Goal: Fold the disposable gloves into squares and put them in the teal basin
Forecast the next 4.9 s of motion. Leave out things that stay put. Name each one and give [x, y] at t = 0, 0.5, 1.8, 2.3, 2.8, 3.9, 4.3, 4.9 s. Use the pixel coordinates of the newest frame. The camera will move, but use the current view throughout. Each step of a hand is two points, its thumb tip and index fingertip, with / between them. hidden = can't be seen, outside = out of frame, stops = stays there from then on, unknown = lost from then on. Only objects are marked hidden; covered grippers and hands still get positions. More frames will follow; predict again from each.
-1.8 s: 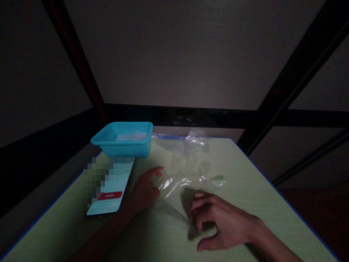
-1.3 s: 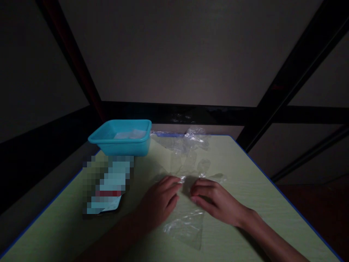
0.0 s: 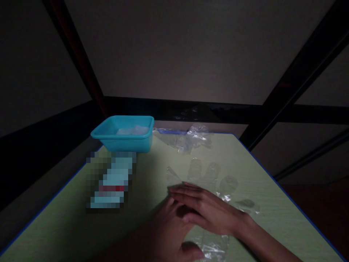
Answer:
clear disposable plastic glove: [207, 210] [211, 213] [210, 214] [211, 216] [210, 217] [204, 218] [200, 212] [185, 206]
left hand: outside/[211, 223] outside/[213, 217] outside/[211, 218] outside/[208, 220] outside/[209, 216] [190, 261]/[208, 214] [179, 238]/[196, 212] [163, 179]/[173, 178]
right hand: [180, 222]/[166, 199] [177, 196]/[171, 177] [174, 194]/[166, 184] [170, 197]/[165, 182] [167, 200]/[162, 179] [210, 176]/[198, 165] [206, 212]/[193, 177] [207, 261]/[207, 257]

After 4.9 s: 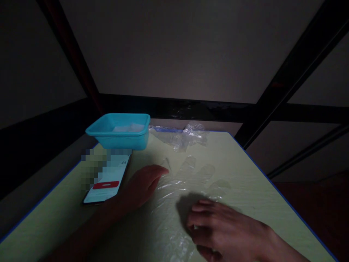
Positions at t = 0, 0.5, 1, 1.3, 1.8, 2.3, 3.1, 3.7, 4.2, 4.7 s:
clear disposable plastic glove: [179, 200] [181, 204] [190, 184] [195, 193] [191, 192] [189, 191] [182, 191] [188, 189] stops
left hand: [158, 175]/[168, 174] [171, 189]/[180, 182] [174, 192]/[183, 188] [175, 180]/[194, 190] [167, 174]/[199, 195] [183, 202]/[190, 199] outside/[185, 242] [174, 214]/[179, 216] [174, 209]/[181, 212] [176, 218]/[174, 219]
right hand: [198, 251]/[198, 246] [205, 241]/[196, 248] [197, 154]/[201, 153] [189, 156]/[190, 156] [185, 156]/[187, 155] [187, 158]/[190, 150] [195, 178]/[188, 178] [190, 209]/[190, 201] [185, 218]/[187, 220] [203, 227]/[203, 234]

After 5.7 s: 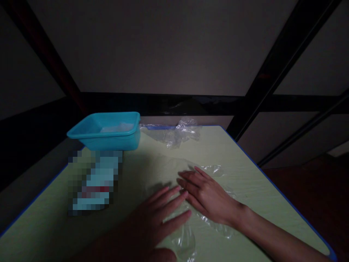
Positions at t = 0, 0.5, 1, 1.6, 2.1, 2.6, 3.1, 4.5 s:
clear disposable plastic glove: [185, 198] [182, 198] [178, 197] [176, 197] [174, 197] [179, 196] [178, 187] [181, 188]
left hand: [178, 253]/[191, 213] [161, 199]/[167, 177] [159, 194]/[162, 183] [164, 197]/[168, 172] [157, 186]/[161, 167] [166, 205]/[172, 209] [166, 202]/[174, 202] [161, 207]/[170, 187]
right hand: [185, 195]/[176, 183] [190, 183]/[184, 173] [193, 177]/[185, 169] [180, 199]/[177, 167] [193, 217]/[182, 190] [193, 257]/[197, 256] [191, 206]/[185, 205] [190, 177]/[185, 174]

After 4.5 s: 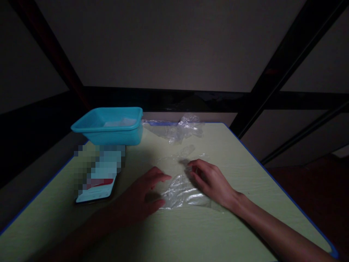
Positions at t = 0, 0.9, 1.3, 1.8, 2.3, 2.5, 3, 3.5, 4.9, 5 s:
left hand: [163, 201]/[172, 182] [175, 222]/[188, 189] [156, 180]/[165, 167] [156, 183]/[165, 169] [158, 187]/[167, 172] [158, 187]/[168, 172] [158, 186]/[167, 171] [159, 186]/[168, 172] [158, 189]/[169, 177] [159, 192]/[170, 180]
right hand: [192, 173]/[187, 170] [192, 172]/[185, 174] [186, 207]/[174, 192] [193, 187]/[181, 174] [188, 148]/[186, 141] [187, 149]/[185, 145] [190, 155]/[191, 155] [191, 172]/[190, 175] [202, 159]/[195, 158] [201, 159]/[194, 157]

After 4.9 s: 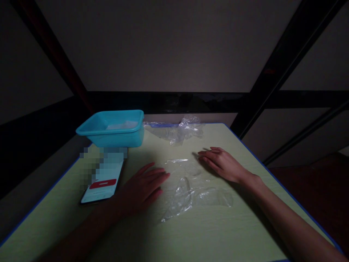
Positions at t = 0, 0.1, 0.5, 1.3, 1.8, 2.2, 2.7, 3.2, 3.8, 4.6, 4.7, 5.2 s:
clear disposable plastic glove: [188, 187] [188, 188] [187, 201] [195, 204] [197, 205] stops
left hand: [160, 189]/[170, 177] [161, 192]/[172, 180] [169, 209]/[181, 199] [167, 203]/[178, 188] [167, 203]/[178, 190] [167, 204]/[178, 190] [167, 205]/[176, 193] [164, 199]/[173, 190] [165, 197]/[175, 194] stops
right hand: [202, 159]/[195, 158] [202, 159]/[195, 157] [197, 161]/[186, 155] [197, 181]/[182, 182] [207, 170]/[196, 174] [214, 164]/[200, 165] [200, 166]/[193, 159] [209, 170]/[199, 169] [253, 230]/[228, 220] [245, 223]/[226, 218] [249, 226]/[228, 220] [243, 228]/[228, 222]

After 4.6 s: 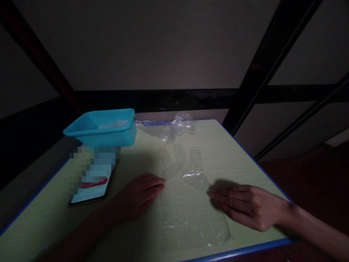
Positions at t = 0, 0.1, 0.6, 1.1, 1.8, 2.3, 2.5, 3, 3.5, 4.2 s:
clear disposable plastic glove: [188, 198] [188, 198] [188, 197] [188, 198] [189, 194] [189, 188] [189, 190] [187, 190] [184, 188] [186, 165]
left hand: [155, 193]/[167, 189] [155, 193]/[166, 190] [156, 193]/[165, 190] [157, 193]/[165, 191] [155, 202]/[168, 188] [165, 206]/[171, 186] [167, 198]/[174, 188] [166, 197]/[174, 191] [166, 195]/[174, 191] [171, 167]/[168, 175]
right hand: [231, 212]/[214, 209] [233, 214]/[215, 210] [229, 216]/[216, 212] [236, 223]/[219, 217] [228, 196]/[212, 193] [226, 184]/[219, 184] [225, 194]/[215, 189] [217, 197]/[201, 184] [213, 193]/[198, 185] [203, 162]/[207, 175]

